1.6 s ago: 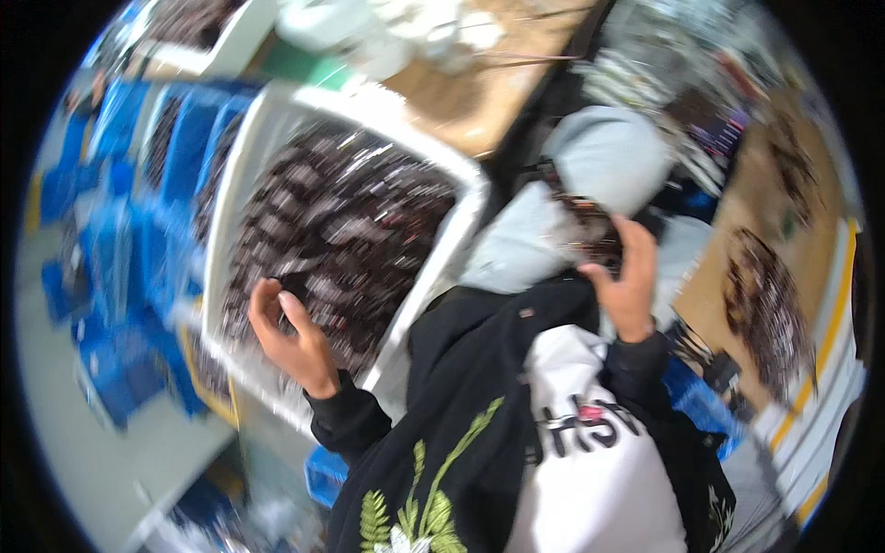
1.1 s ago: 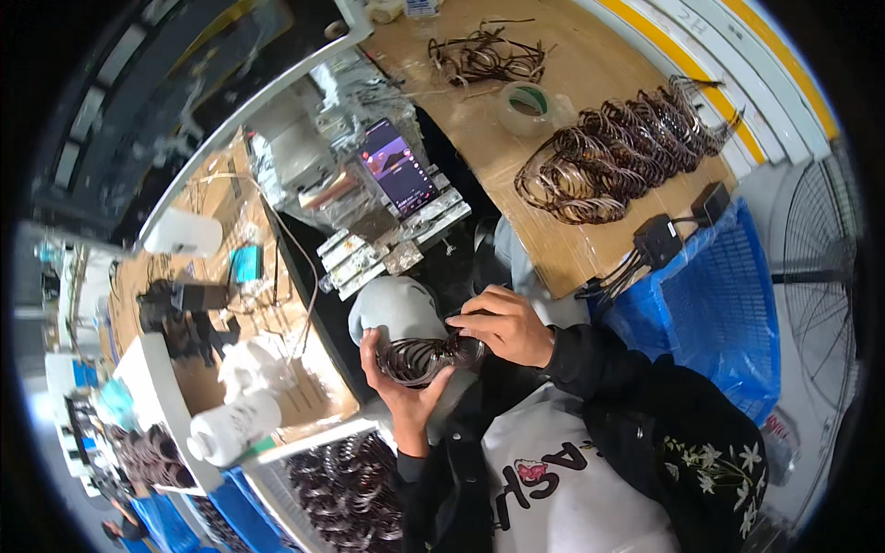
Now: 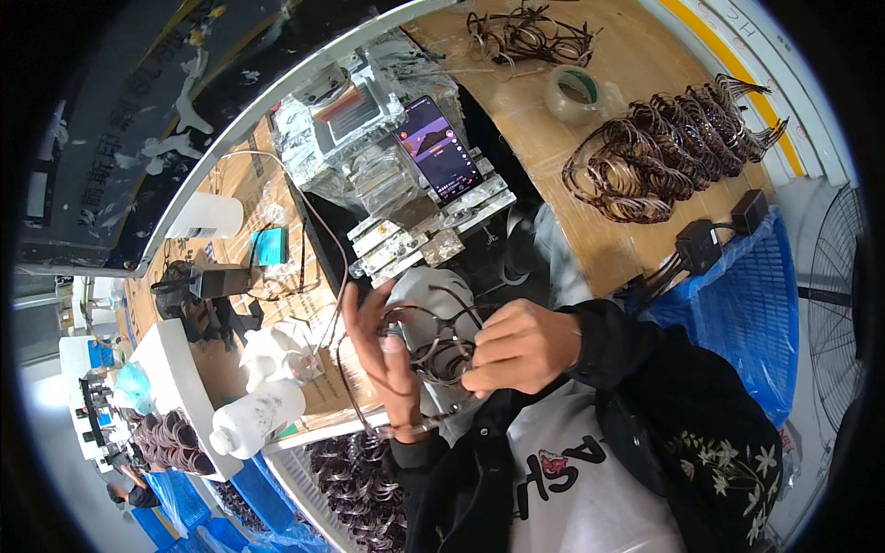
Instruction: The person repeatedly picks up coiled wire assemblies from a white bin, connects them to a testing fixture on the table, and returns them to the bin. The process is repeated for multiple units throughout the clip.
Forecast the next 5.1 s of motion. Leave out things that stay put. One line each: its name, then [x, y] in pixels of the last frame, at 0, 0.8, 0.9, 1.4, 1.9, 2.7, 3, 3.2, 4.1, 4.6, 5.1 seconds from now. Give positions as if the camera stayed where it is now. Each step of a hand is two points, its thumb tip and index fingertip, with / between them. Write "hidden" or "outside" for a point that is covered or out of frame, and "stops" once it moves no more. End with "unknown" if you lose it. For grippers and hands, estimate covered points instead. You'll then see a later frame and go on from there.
small bunch of brown eyeglass frames: [442, 359] [462, 365] stops
nested stack of brown eyeglass frames: hidden hidden hidden hidden hidden hidden [358, 396] [365, 397] [327, 397] [324, 358] [342, 371]
tortoiseshell eyeglass frame: [408, 353] [386, 117] [389, 115] [377, 451] [311, 477] [341, 384] hidden hidden hidden hidden hidden
tortoiseshell eyeglass frame: hidden [429, 319] [426, 314] [410, 345] [457, 341] [397, 139] hidden hidden hidden hidden hidden
tortoiseshell eyeglass frame: hidden hidden hidden hidden hidden hidden hidden hidden [383, 114] [450, 281] hidden
left hand: [390, 333]/[360, 291] [370, 322]/[377, 304] [368, 319]/[375, 301] [394, 455]/[334, 393] [303, 503]/[263, 466] [290, 436]/[315, 332] [447, 387]/[380, 321] [456, 377]/[404, 339] [347, 383]/[337, 353] [275, 419]/[321, 316] [380, 356]/[335, 324]
right hand: [481, 394]/[472, 380] [423, 122]/[412, 136] [420, 121]/[406, 132] [443, 387]/[425, 373] [500, 294]/[493, 287] [433, 154]/[424, 161] [457, 330]/[452, 316] [486, 335]/[476, 309] [426, 128]/[412, 126] [456, 216]/[448, 208] [507, 340]/[500, 327]

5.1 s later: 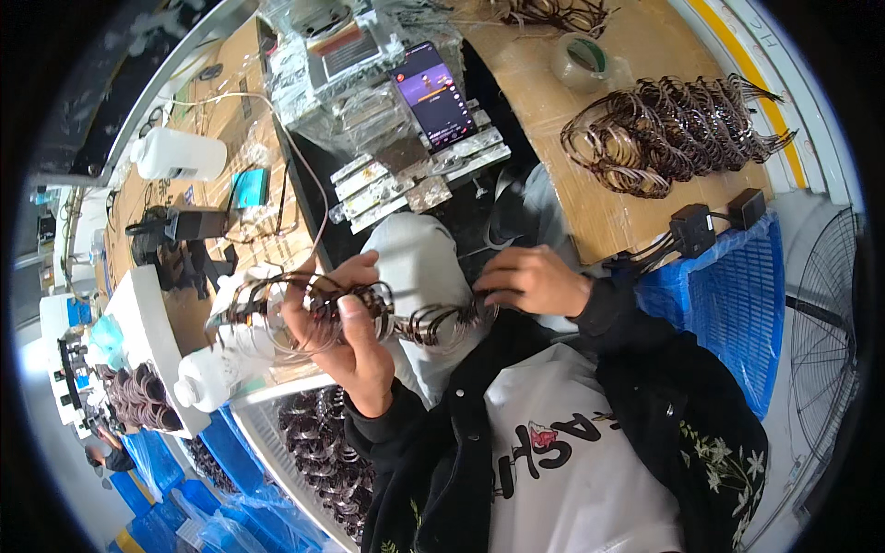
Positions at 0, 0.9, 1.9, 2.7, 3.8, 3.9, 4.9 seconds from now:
nested stack of brown eyeglass frames: [311, 312] [295, 330] [313, 331] [319, 315] [307, 310] [307, 309] [314, 298]
tortoiseshell eyeglass frame: hidden hidden hidden hidden [464, 344] [465, 345] [384, 51]
left hand: [354, 297]/[307, 261] [309, 310]/[275, 289] [341, 305]/[286, 286] [371, 287]/[320, 268] [357, 283]/[290, 261] [356, 283]/[291, 262] [378, 267]/[319, 251]
right hand: [490, 298]/[484, 283] [418, 66]/[403, 60] [483, 296]/[480, 285] [420, 63]/[403, 68] [498, 319]/[491, 311] [496, 318]/[489, 310] [416, 66]/[404, 80]

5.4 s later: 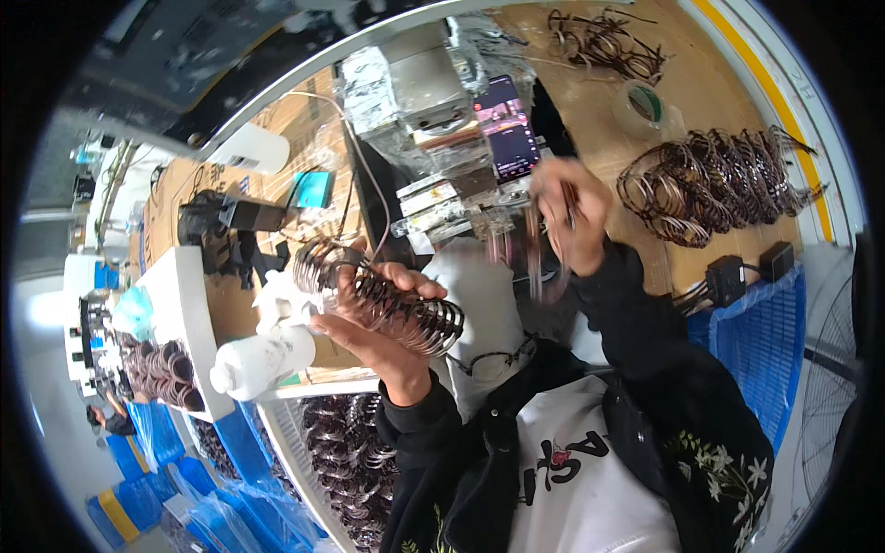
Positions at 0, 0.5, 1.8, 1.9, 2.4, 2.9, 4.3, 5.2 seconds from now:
nested stack of brown eyeglass frames: [384, 299] [402, 305] [396, 312] [394, 304] [402, 325] [371, 352] [323, 400] hidden
tortoiseshell eyeglass frame: [539, 249] [481, 297] hidden hidden hidden hidden hidden hidden
tortoiseshell eyeglass frame: [498, 359] [498, 359] [481, 77] [483, 76] [487, 330] hidden hidden hidden
left hand: [300, 328]/[364, 242] [479, 300]/[390, 249] [419, 301]/[371, 278] [394, 297]/[372, 271] [326, 345]/[391, 277] [436, 375]/[402, 356] [286, 397]/[287, 403] [560, 321]/[543, 288]
right hand: [543, 173]/[527, 168] [497, 281]/[494, 263] [506, 97]/[494, 97] [510, 100]/[497, 98] [548, 258]/[535, 253] [473, 310]/[465, 300] [589, 288]/[583, 277] [664, 382]/[671, 379]

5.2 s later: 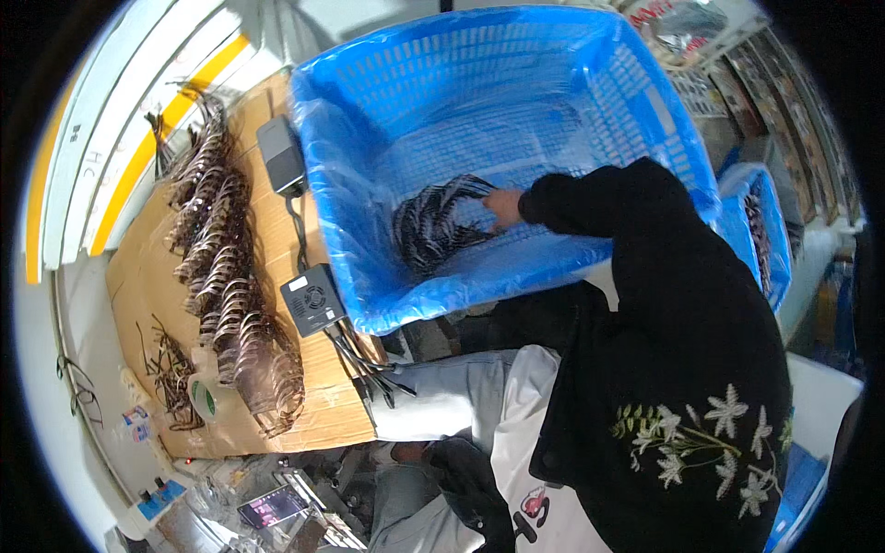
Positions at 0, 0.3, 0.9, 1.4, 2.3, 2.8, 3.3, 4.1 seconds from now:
large bunch of brown eyeglass frames: [442, 224] [435, 227] [424, 230] [410, 235] outside outside outside outside
left hand: [371, 475]/[349, 477] [385, 505]/[369, 511] outside outside outside [435, 530]/[413, 543] outside outside
right hand: [489, 232]/[489, 212] [471, 263]/[461, 234] [461, 221]/[448, 206] [444, 258]/[427, 231] outside outside outside outside

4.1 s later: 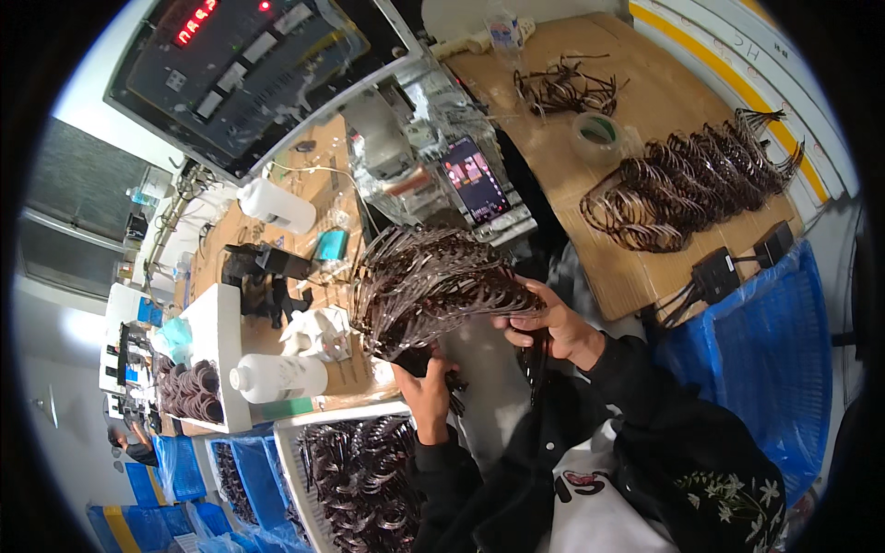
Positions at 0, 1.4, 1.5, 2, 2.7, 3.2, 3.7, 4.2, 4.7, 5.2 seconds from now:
large bunch of brown eyeglass frames: [436, 290] [448, 349] [447, 345] [483, 364] [478, 359] [507, 336] [491, 356] [503, 350] [503, 362] [488, 329]
tortoiseshell eyeglass frame: hidden hidden hidden hidden hidden hidden [481, 318] [550, 110] [427, 135] [434, 156]
left hand: [435, 353]/[415, 336] [479, 338]/[455, 313] [480, 339]/[456, 314] [487, 342]/[459, 312] [420, 381]/[396, 349] [482, 343]/[454, 307] [466, 345]/[443, 304] [445, 327]/[444, 305] [443, 353]/[441, 327] [418, 308]/[384, 277]
right hand: [511, 326]/[485, 284] [498, 313]/[466, 308] [497, 309]/[483, 313] [537, 409]/[527, 313] [550, 365]/[522, 333] [534, 293]/[534, 279] [525, 292]/[521, 284] [559, 148]/[543, 137] [460, 156]/[453, 153] [475, 170]/[468, 162]

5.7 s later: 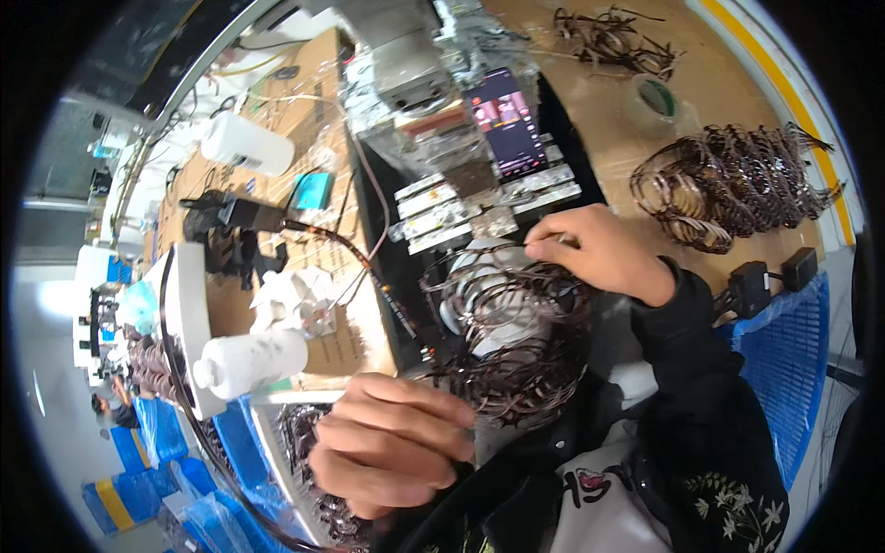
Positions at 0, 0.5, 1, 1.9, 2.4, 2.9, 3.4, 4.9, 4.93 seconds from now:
tortoiseshell eyeglass frame: [297, 456] [340, 468] [327, 349] [357, 280] [346, 318] [342, 298] [380, 303] [346, 297] [346, 296]
tortoiseshell eyeglass frame: [505, 276] [555, 248] [473, 51] [369, 269] [326, 315] [328, 294] [374, 298] [336, 294] [336, 293]
tortoiseshell eyeglass frame: hidden hidden hidden hidden [520, 290] [517, 308] [508, 298] [455, 61] [458, 59]
left hand: [376, 513]/[440, 479] [423, 533]/[483, 487] [373, 365]/[327, 306] [308, 375]/[348, 207] [350, 318]/[328, 260] [385, 284]/[352, 255] [487, 363]/[408, 255] [378, 293]/[346, 255] [378, 292]/[344, 255]
right hand: [533, 247]/[538, 237] [616, 183]/[599, 182] [542, 94]/[522, 86] [509, 211]/[498, 191] [566, 268]/[564, 257] [560, 282]/[557, 276] [547, 270]/[551, 260] [503, 83]/[487, 80] [502, 81]/[486, 78]

